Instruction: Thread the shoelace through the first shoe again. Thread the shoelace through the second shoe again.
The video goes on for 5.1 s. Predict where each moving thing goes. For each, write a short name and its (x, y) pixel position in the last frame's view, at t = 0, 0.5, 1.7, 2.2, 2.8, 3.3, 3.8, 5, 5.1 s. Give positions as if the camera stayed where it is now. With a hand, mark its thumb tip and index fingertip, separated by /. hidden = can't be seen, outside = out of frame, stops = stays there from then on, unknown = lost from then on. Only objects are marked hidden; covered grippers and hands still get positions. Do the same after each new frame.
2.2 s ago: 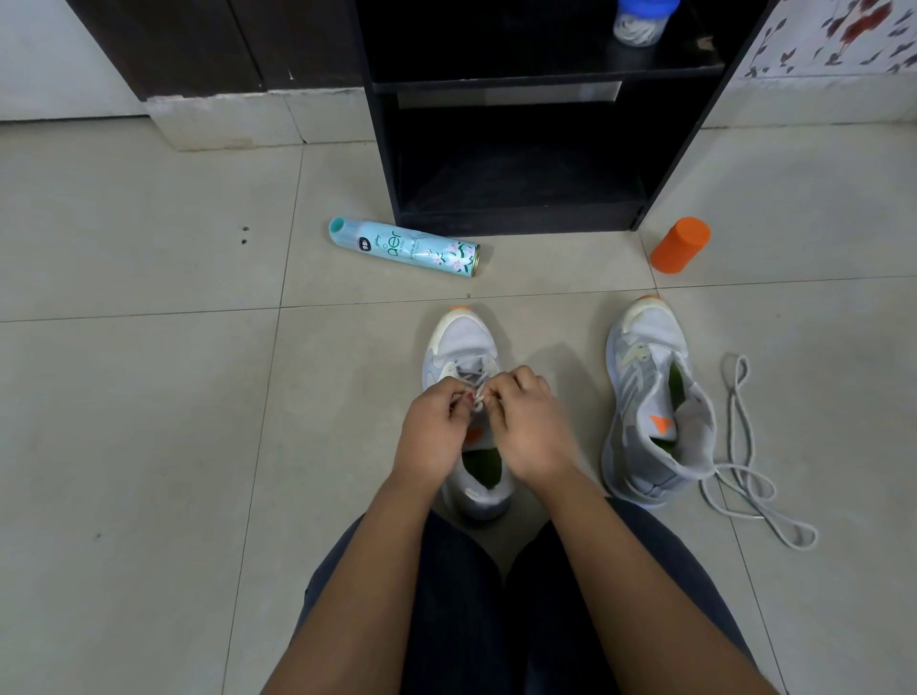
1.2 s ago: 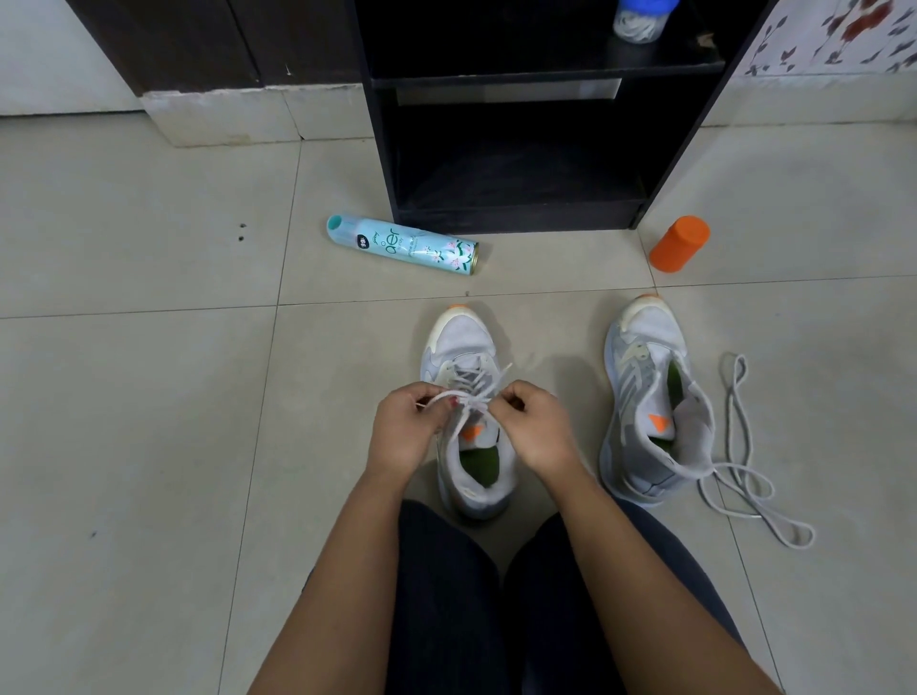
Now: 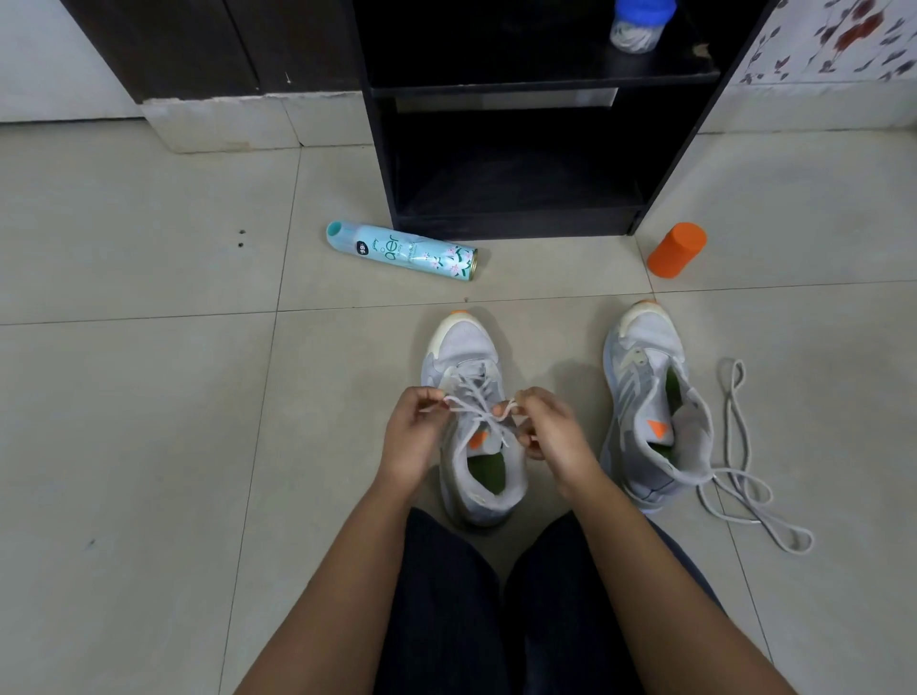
white and grey sneaker: (474, 420) (472, 420) (295, 395) stops
white and grey sneaker: (655, 407) (655, 407) (655, 399) (543, 411) (511, 417) (517, 471) stops
white shoelace: (477, 406) (288, 360) stops
white shoelace: (744, 477) (744, 477) (744, 477) (744, 477) (742, 465) (688, 515) hidden hidden hidden
left hand: (447, 406)/(445, 400) (461, 418)/(450, 405) (474, 435)/(489, 420) (433, 418)/(438, 405) (471, 437)/(473, 405) (542, 400)/(573, 354) unknown
right hand: (520, 404)/(512, 413) (511, 440)/(500, 436) (615, 402)/(638, 369) (499, 428)/(483, 371) (685, 493)/(706, 475) (678, 388)/(676, 382) unknown

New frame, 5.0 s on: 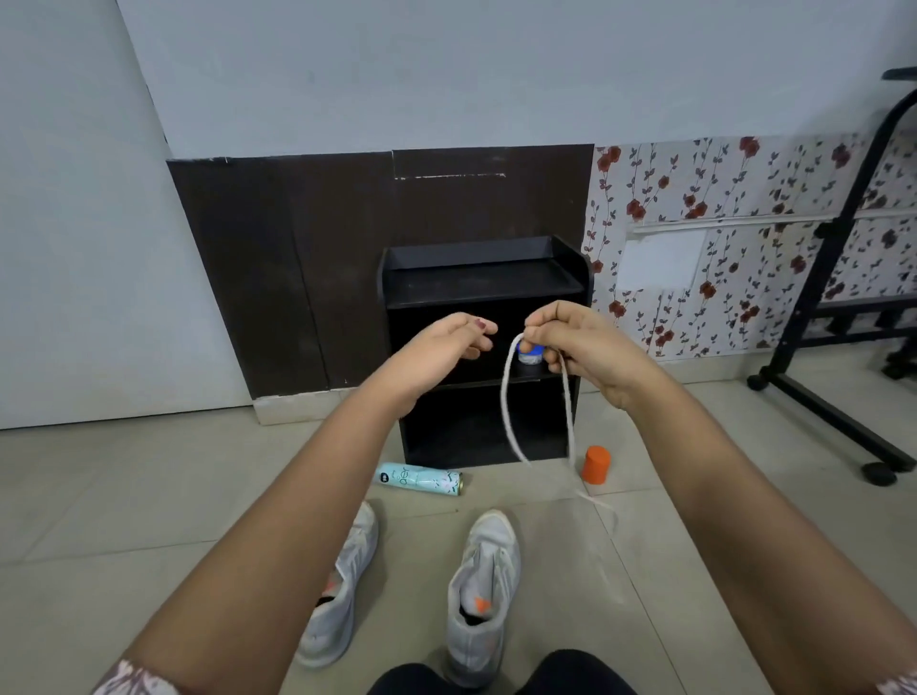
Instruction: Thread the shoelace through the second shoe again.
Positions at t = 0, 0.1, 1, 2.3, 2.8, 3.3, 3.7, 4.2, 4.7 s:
white shoelace: (559, 375) (559, 405) (484, 368) (484, 489) (480, 484) (473, 492) (471, 505) (471, 512) (469, 526)
left hand: (482, 320)/(503, 331) (502, 340)/(520, 358) (413, 285)/(422, 307) (480, 437)/(494, 431) (483, 463)/(500, 468) (480, 470)/(485, 463) (463, 478)/(471, 473) (487, 471)/(494, 472) (489, 494)/(489, 491)
right hand: (524, 333)/(521, 326) (513, 333)/(510, 333) (497, 362)/(485, 390) (506, 442)/(501, 441) (494, 463)/(496, 457) (490, 473)/(494, 456) (502, 470)/(495, 458) (495, 464)/(485, 450) (490, 487)/(480, 477)

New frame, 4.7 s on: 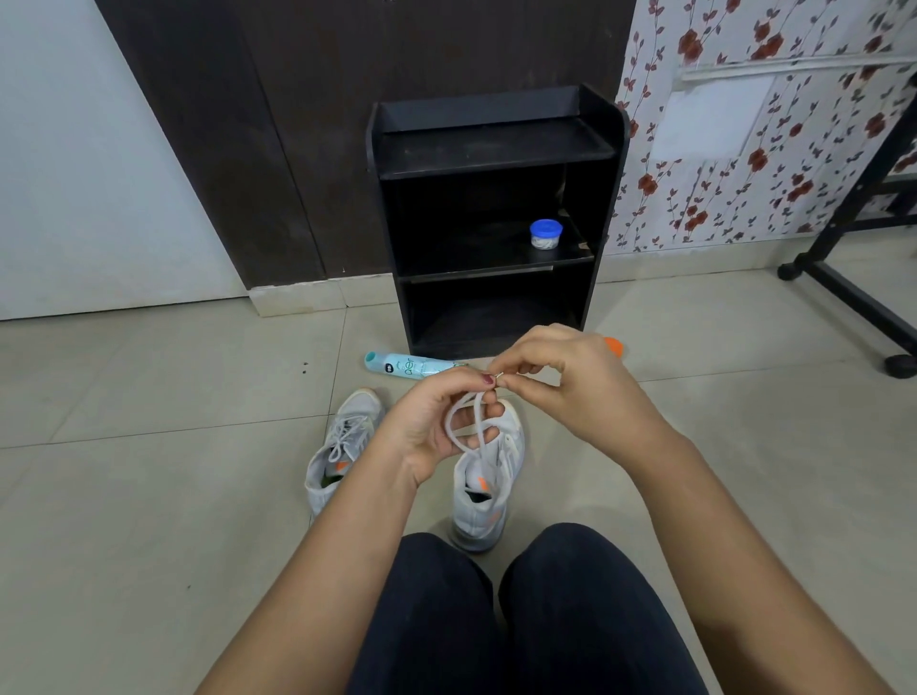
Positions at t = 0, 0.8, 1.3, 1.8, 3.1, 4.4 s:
white and grey sneaker: (486, 476) (486, 476) (486, 476) (486, 476) (488, 457) (481, 457)
white shoelace: (476, 423) (479, 414) (502, 403) (526, 415) (567, 428) (559, 427)
left hand: (498, 386)/(498, 382) (499, 361)/(502, 370) (472, 369)/(466, 389) (463, 326)/(462, 349) (496, 432)/(502, 433) (484, 449)/(469, 437)
right hand: (499, 379)/(487, 368) (499, 361)/(488, 348) (584, 349)/(571, 353) (613, 483)/(604, 468) (517, 434)/(525, 418) (495, 433)/(491, 432)

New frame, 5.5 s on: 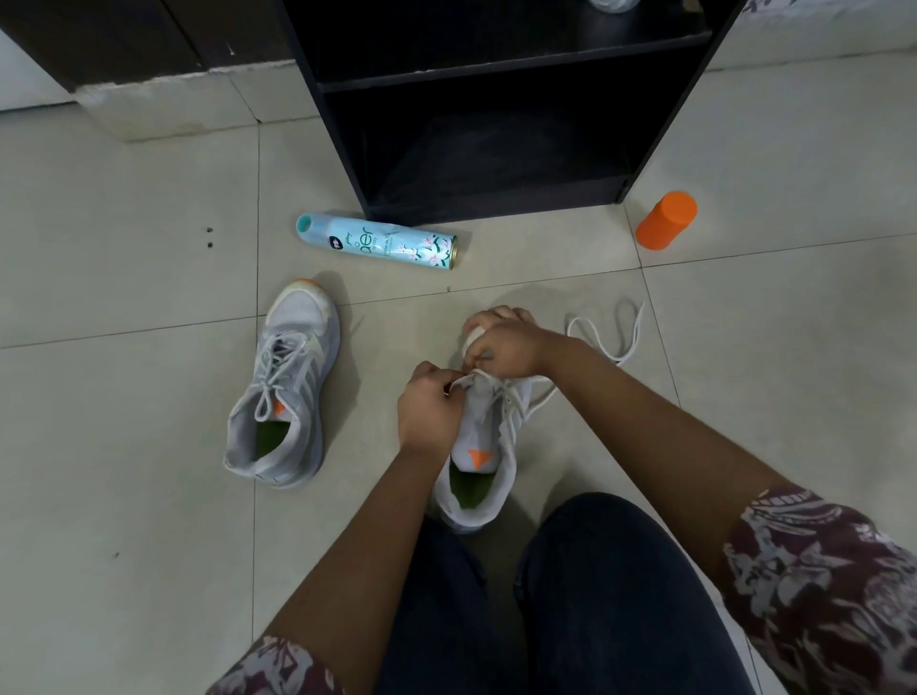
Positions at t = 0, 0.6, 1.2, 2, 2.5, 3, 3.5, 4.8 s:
white shoelace: (573, 351) (578, 356) (576, 365) (566, 361) (543, 358) (508, 429) (496, 374) (480, 426)
left hand: (453, 382)/(462, 380) (463, 381)/(462, 386) (458, 387)/(464, 388) (460, 401)/(462, 402) (461, 400)/(454, 407) (436, 410)/(429, 401) (475, 352)/(484, 359) (433, 412)/(441, 373)
right hand: (471, 361)/(461, 369) (474, 362)/(470, 365) (481, 377)/(484, 383) (493, 421)/(494, 416) (481, 413)/(471, 418) (557, 459)/(573, 478) (506, 446)/(508, 428) (473, 465)/(497, 483)

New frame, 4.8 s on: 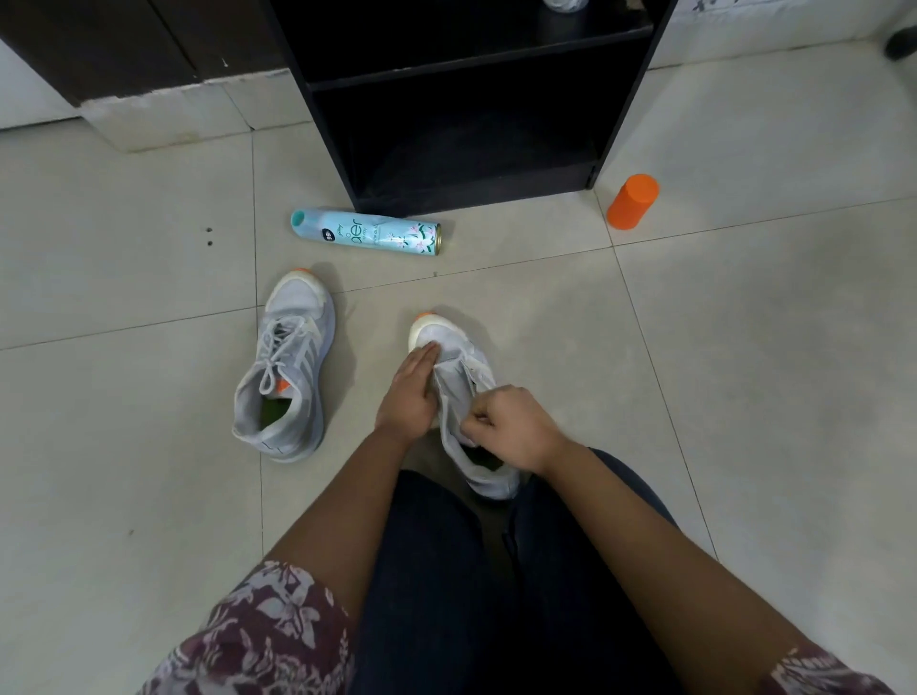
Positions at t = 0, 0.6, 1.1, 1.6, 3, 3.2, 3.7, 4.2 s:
white shoelace: (467, 384) (472, 440) (491, 435) (492, 431) (423, 360) (433, 355) (480, 446) (441, 424)
left hand: (426, 384)/(432, 348) (433, 380)/(441, 346) (469, 443)/(471, 436) (448, 418)/(456, 441) (345, 99)/(328, 23) (360, 93)/(331, 10) (409, 378)/(418, 375) (404, 398)/(410, 396)
right hand: (462, 418)/(485, 436) (486, 464)/(502, 489) (503, 435)/(503, 463) (501, 415)/(514, 453) (412, 135)/(383, 116) (415, 112)/(386, 91) (518, 362)/(514, 369) (456, 374)/(450, 349)

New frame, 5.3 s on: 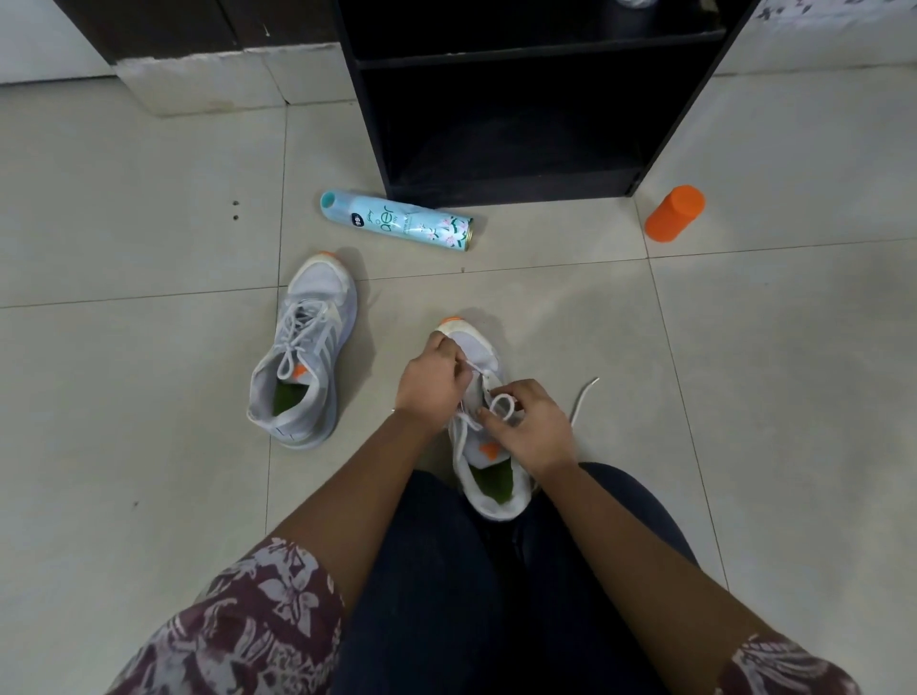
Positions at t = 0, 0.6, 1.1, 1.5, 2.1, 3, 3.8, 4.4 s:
white shoelace: (496, 407) (470, 407) (497, 415) (497, 415) (501, 417) (509, 374) (515, 439) (488, 487)
left hand: (463, 360)/(456, 362) (428, 404)/(450, 366) (370, 408)/(384, 392) (396, 418)/(402, 400) (444, 358)/(445, 333) (495, 31)/outside (464, 309)/(474, 316) (443, 419)/(451, 423)
right hand: (479, 409)/(494, 399) (470, 397)/(473, 396) (569, 385)/(594, 387) (570, 394)/(582, 386) (538, 357)/(533, 344) (592, 101)/(579, 70) (591, 342)/(593, 349) (490, 427)/(499, 402)

